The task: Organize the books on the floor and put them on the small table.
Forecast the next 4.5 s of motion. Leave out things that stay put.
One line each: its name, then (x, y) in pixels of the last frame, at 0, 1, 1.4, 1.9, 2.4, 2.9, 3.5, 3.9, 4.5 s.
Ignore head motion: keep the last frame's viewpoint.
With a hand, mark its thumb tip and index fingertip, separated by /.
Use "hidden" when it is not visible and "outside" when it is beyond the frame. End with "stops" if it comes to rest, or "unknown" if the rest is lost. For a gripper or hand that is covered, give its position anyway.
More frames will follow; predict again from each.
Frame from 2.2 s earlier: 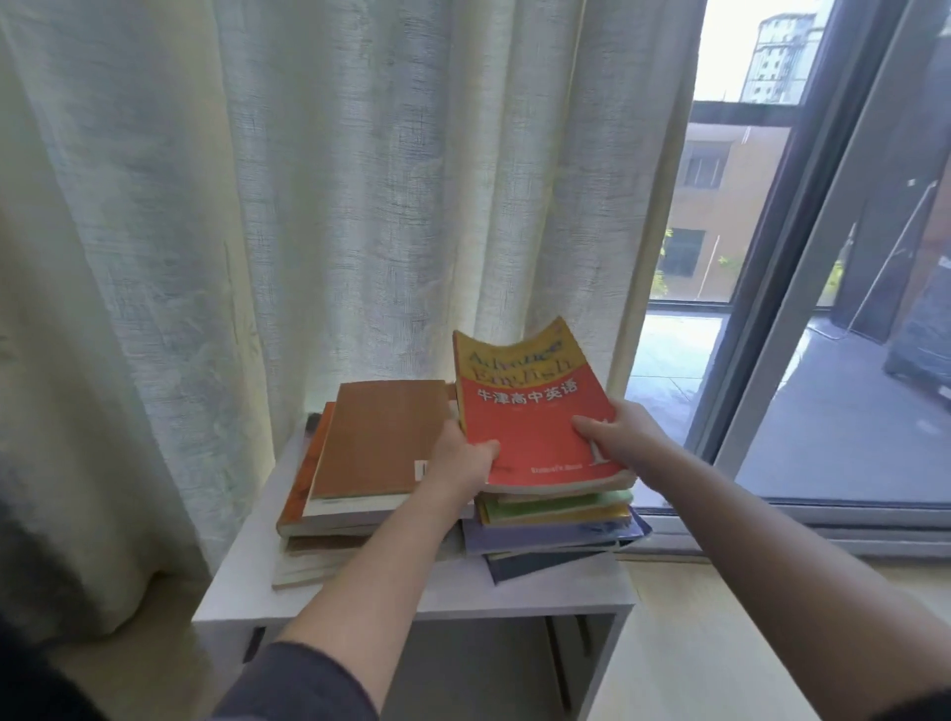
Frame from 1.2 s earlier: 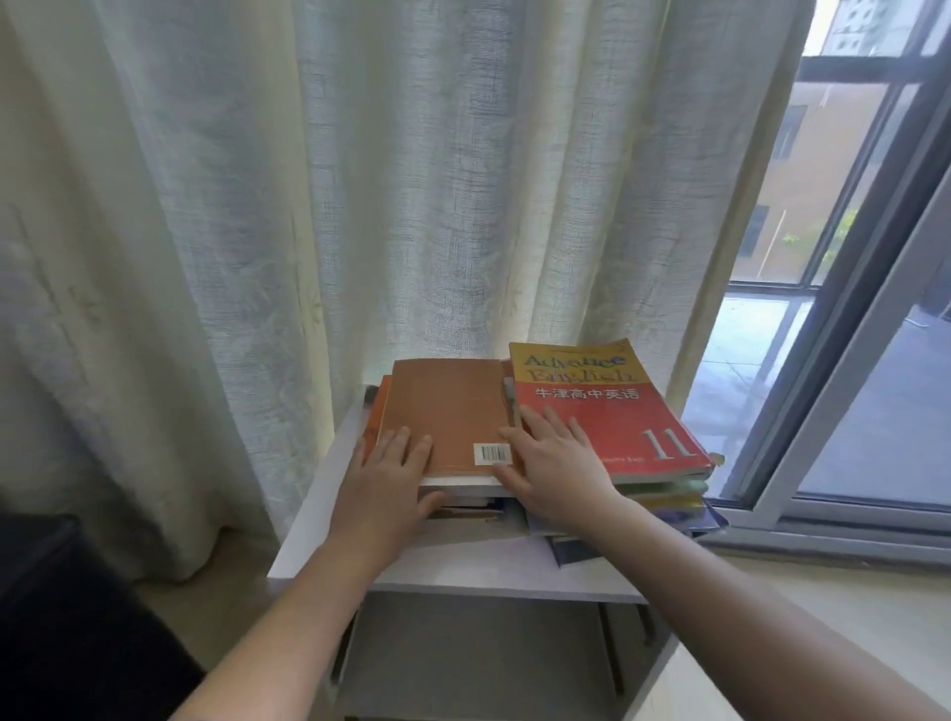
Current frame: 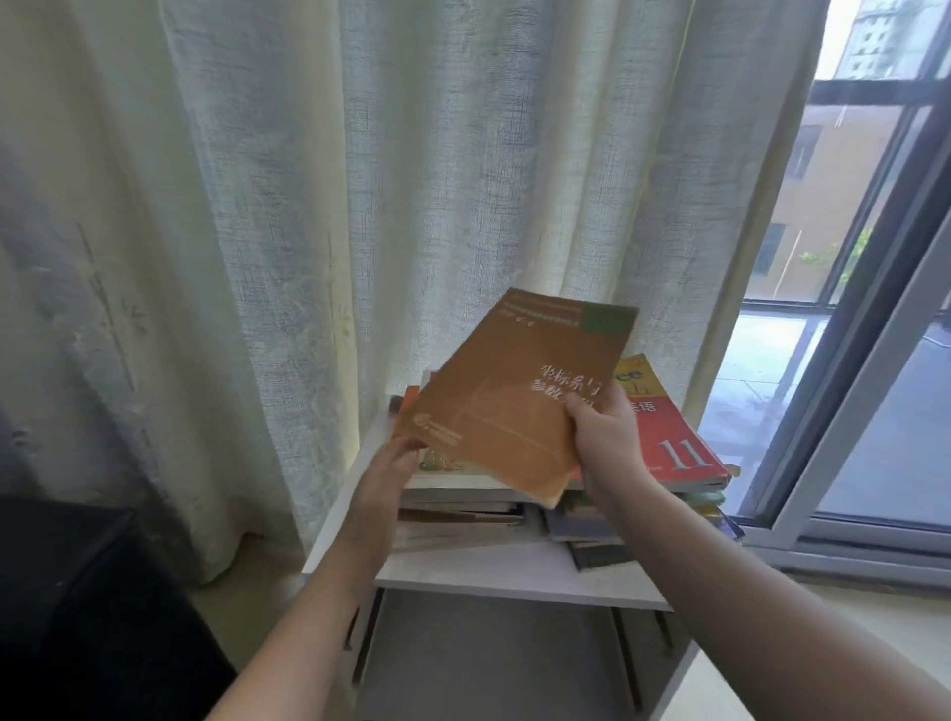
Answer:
thin orange-brown math book: (520, 392) (524, 419) (455, 436) (459, 453) stops
stack of magazines with cartoon cover: (449, 470) (379, 385) (309, 371) (491, 332) (640, 382) (630, 409) (525, 326) (463, 357) (468, 386)
left hand: (419, 445)/(448, 430) (321, 391)/(300, 395) (233, 402)/(221, 399) (409, 363)/(403, 361) (566, 399)/(536, 409) (595, 416)/(558, 442) (458, 360)/(446, 352) (408, 389)/(389, 375) (404, 423)/(389, 424)
right hand: (567, 392)/(572, 368) (575, 409)/(568, 391) (510, 397)/(510, 386) (559, 314)/(515, 355) (668, 392)/(666, 381) (664, 414)/(674, 432) (550, 351)/(552, 343) (481, 384)/(497, 371) (497, 423)/(508, 408)

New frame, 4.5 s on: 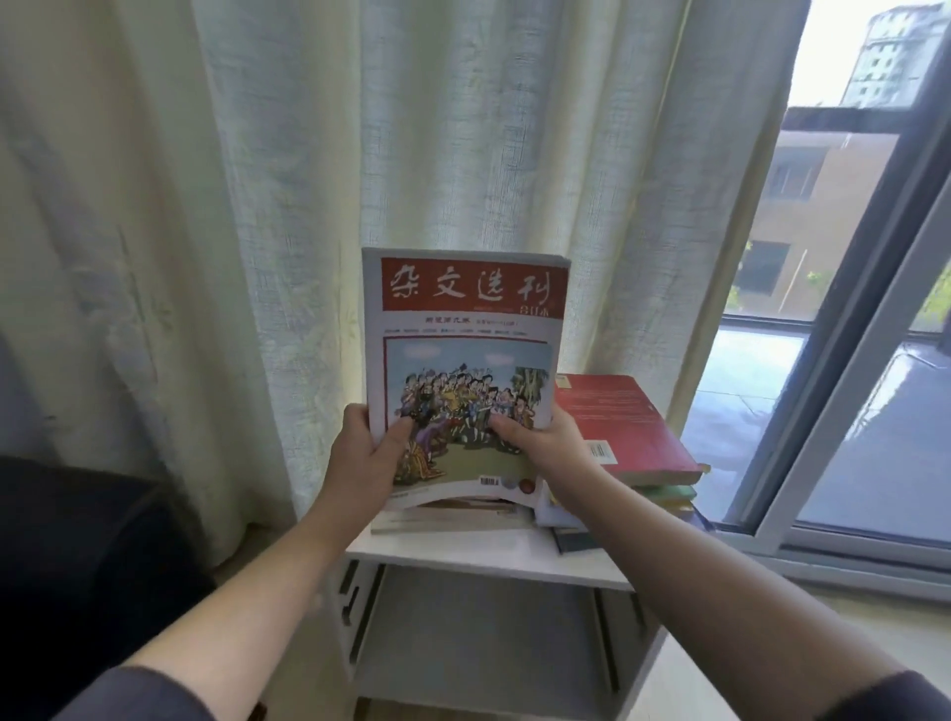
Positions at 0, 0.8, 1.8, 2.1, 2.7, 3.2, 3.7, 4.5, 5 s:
thin orange-brown math book: (454, 446) (454, 446) (454, 446) (454, 446) (454, 446) (454, 446) (450, 434) (486, 391) (508, 383)
stack of magazines with cartoon cover: (462, 381) outside (443, 695) (426, 663) (420, 630) (424, 639) stops
orange and gray physics lecture book: (513, 414) (513, 414) (513, 414) (513, 414) (513, 414) (513, 414) (513, 414) (466, 433) (472, 438)
left hand: (405, 413)/(392, 414) outside (400, 691)/outside outside (387, 688)/(392, 689) (426, 539)/(435, 559) (387, 481)/(387, 485) (431, 455)/(441, 443) (485, 485)/(464, 424)
right hand: (487, 416)/(499, 404) outside outside outside (443, 673)/(449, 670) (475, 575)/(459, 582) (450, 487)/(436, 437) (511, 419)/(500, 424) (526, 417)/(515, 413)

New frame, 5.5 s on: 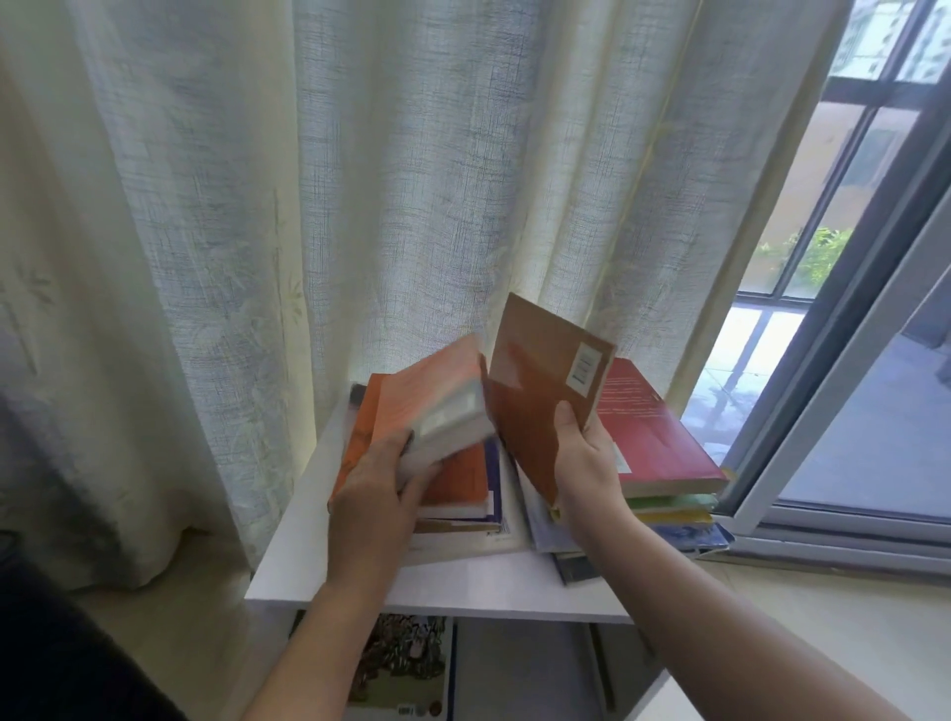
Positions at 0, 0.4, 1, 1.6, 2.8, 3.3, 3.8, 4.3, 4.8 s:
thin orange-brown math book: (544, 387) (438, 439) (432, 506) (432, 506) (385, 441) (392, 417) (394, 412) (387, 418) hidden
orange and gray physics lecture book: (431, 406) (269, 386) (393, 396) (455, 420) (457, 433) (433, 400) (430, 395) (430, 407) (413, 445)
thick orange book: (446, 476) (446, 476) (446, 476) (446, 476) (371, 438) (378, 418) (381, 415) (373, 419) (433, 520)
thin dark blue book: (492, 483) (492, 483) (492, 483) (492, 483) (492, 483) (492, 483) (418, 478) (337, 476) (207, 412)
thin tan book: (403, 524) (403, 524) (403, 524) (403, 524) (403, 524) (403, 524) (420, 516) (325, 541) (215, 514)
white physics textbook with lightning cover: (464, 544) (464, 544) (464, 544) (464, 544) (464, 544) (464, 544) (426, 542) (330, 569) (205, 552)
left hand: (436, 457)/(411, 422) (226, 433)/(253, 420) (332, 434)/(366, 421) (320, 489)/(326, 473) (318, 504)/(349, 471) (349, 486)/(346, 462) (405, 481)/(372, 476) (295, 502)/(284, 463) (157, 478)/(143, 446)
right hand: (562, 400)/(558, 380) (440, 485)/(412, 441) (462, 402)/(446, 409) (509, 391)/(494, 403) (399, 491)/(409, 417) (412, 457)/(422, 397) (409, 453)/(424, 393) (408, 460)/(417, 414) (393, 481)/(384, 456)

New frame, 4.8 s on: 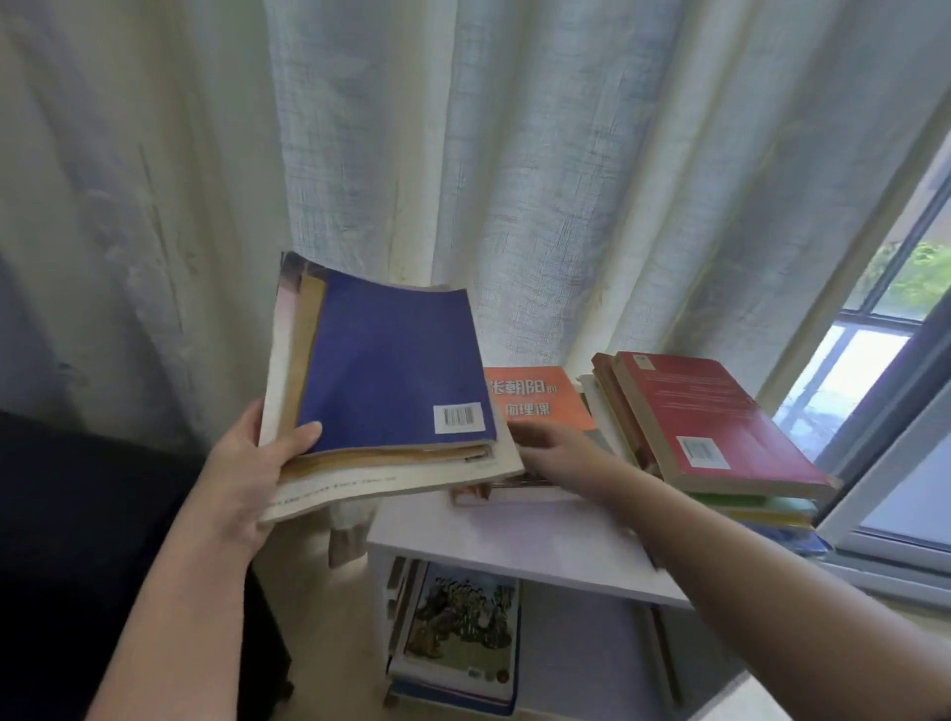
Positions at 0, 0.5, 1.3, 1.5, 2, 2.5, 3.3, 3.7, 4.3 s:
thin dark blue book: (394, 364) (551, 391) (602, 372) (599, 351) (543, 411) (518, 478) stops
thin tan book: (364, 458) (519, 462) (399, 402) (372, 406) (348, 391) (448, 389) (578, 273) (541, 407) (602, 470)
white physics textbook with lightning cover: (386, 480) (533, 488) (415, 494) (397, 502) (373, 492) (446, 498) (423, 428) (371, 397) (526, 351)
left hand: (319, 422)/(311, 393) (465, 412)/(466, 398) (348, 447)/(329, 413) (321, 453)/(302, 417) (294, 439)/(281, 399) (373, 409)/(359, 391) (352, 450)/(345, 410) (309, 423)/(316, 380) (437, 424)/(434, 391)
right hand: (503, 450)/(490, 428) (593, 422)/(581, 407) (657, 374)/(631, 360) (655, 341)/(625, 324) (519, 439)/(528, 455) (493, 427)/(508, 415) (631, 328)/(604, 264) (526, 453)/(515, 439) (587, 313)/(549, 327)

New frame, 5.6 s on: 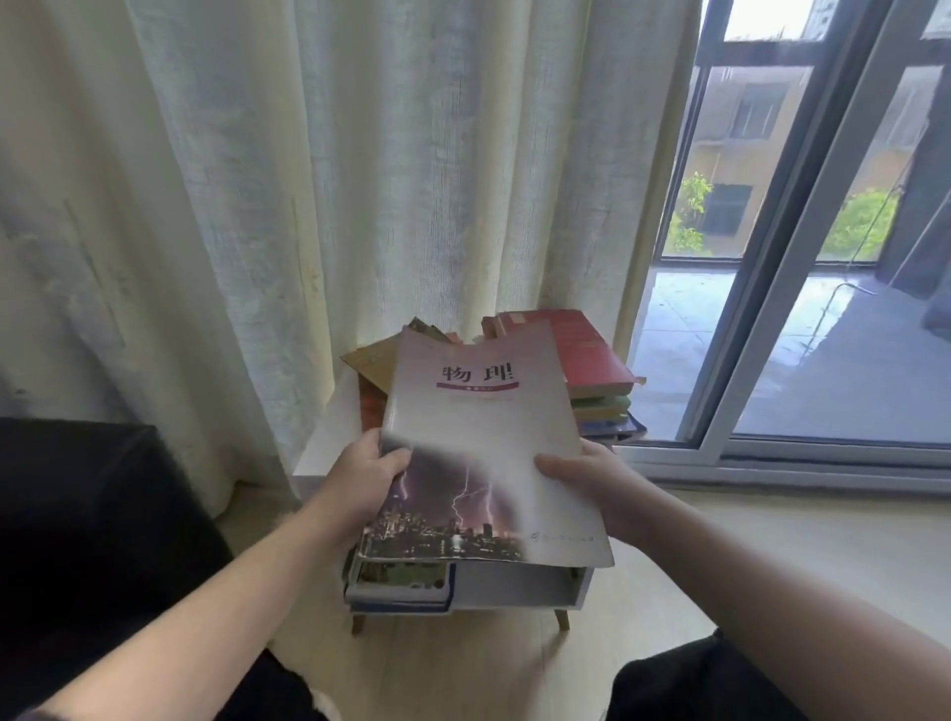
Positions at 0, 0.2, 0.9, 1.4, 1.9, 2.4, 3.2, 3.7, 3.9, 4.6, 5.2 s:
thin dark blue book: (406, 416) (406, 416) (406, 416) (406, 416) (406, 416) (406, 416) (406, 416) (406, 416) (406, 416) (406, 416) (500, 379)
thin tan book: (380, 358) (380, 358) (380, 358) (380, 358) (380, 358) (380, 358) (380, 358) (380, 358) (380, 358) (380, 358) (420, 323)
white physics textbook with lightning cover: (483, 446) (496, 538) (519, 614) (504, 588) (516, 558) stops
thick book with red back and beige front: (580, 351) (580, 351) (580, 351) (580, 351) (580, 351) (580, 351) (565, 353) (559, 310) (508, 282) (409, 351) (414, 353)
left hand: (404, 449)/(413, 454) (406, 543)/(418, 549) (465, 606)/(464, 615) (465, 638)/(468, 649) (479, 637)/(461, 621) (510, 507)/(514, 518) (594, 406)/(587, 346) (575, 329)/(570, 316) (501, 269)/(507, 276) (416, 372)/(422, 378) (501, 408)/(504, 368)
right hand: (532, 459)/(527, 450) (554, 543)/(551, 546) (579, 632)/(577, 629) (562, 646)/(560, 653) (554, 625)/(568, 613) (553, 537)/(547, 528) (640, 380)/(634, 374) (636, 358)/(628, 340) (614, 361)/(604, 343) (579, 370)/(569, 357) (582, 396)/(598, 369)

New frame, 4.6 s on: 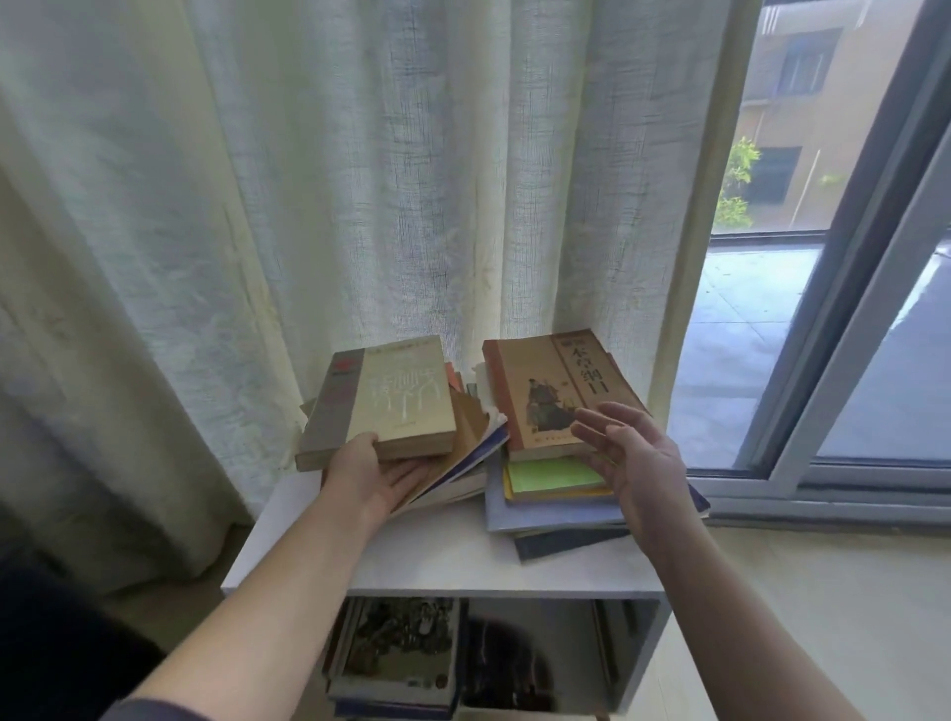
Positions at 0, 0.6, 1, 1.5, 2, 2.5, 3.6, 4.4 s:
thin dark blue book: (478, 449) (496, 441) (453, 408) (432, 475) stops
thin tan book: (464, 427) (321, 412) (337, 490) (373, 484) stops
thick book with red back and beige front: (380, 398) (383, 404) (359, 406) (357, 407) (357, 407) (357, 407) (357, 407) hidden
brown herbal book with figure on cover: (553, 391) (553, 391) (553, 391) (566, 392) (551, 388) (382, 377) (357, 396) (357, 396)
green and yellow English textbook 7: (554, 474) (554, 474) (554, 474) (554, 474) (599, 455) (573, 425) (572, 390) (396, 365)
left hand: (382, 435)/(395, 436) (500, 478)/(506, 417) (473, 483)/(493, 429) (536, 417)/(513, 420) (505, 398)/(465, 381) (336, 386)/(318, 393) (531, 377)/(521, 352) (339, 361)/(336, 358)
right hand: (607, 427)/(593, 408) (614, 459)/(635, 415) (618, 444)/(639, 412) (640, 448)/(658, 414) (668, 450)/(669, 417) (653, 463)/(660, 437) (666, 442)/(643, 415) (614, 462)/(657, 458)

